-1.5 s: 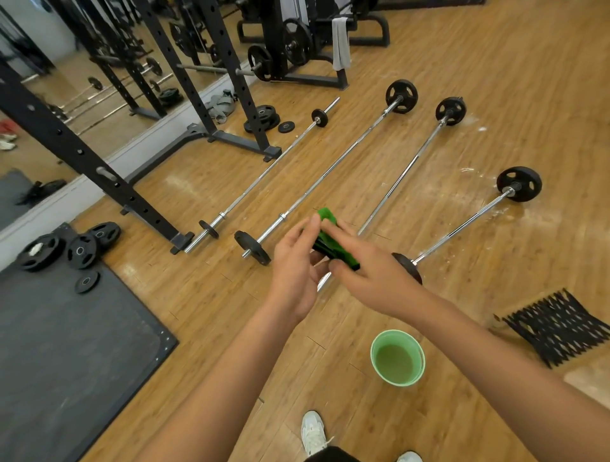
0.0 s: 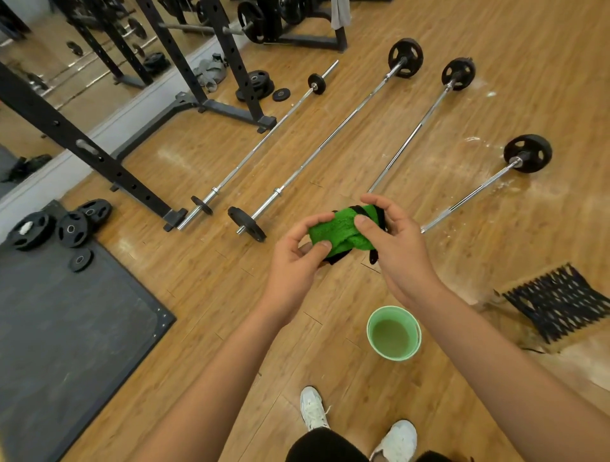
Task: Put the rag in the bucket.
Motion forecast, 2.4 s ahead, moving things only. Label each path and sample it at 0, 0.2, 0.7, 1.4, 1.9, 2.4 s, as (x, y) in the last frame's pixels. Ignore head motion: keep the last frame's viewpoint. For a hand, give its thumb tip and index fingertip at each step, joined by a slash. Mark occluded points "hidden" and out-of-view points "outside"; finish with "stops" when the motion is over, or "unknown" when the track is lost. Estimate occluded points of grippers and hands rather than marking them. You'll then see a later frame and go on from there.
green and black rag: (347, 232) (340, 253) (357, 279) (371, 341) stops
left hand: (326, 246)/(333, 221) (320, 259)/(327, 239) (348, 280)/(352, 266) (362, 343)/(364, 335) stops
right hand: (357, 220)/(358, 201) (350, 246)/(344, 228) (365, 275)/(360, 259) (378, 338)/(373, 331) (375, 341)/(372, 332) (373, 340)/(369, 335)

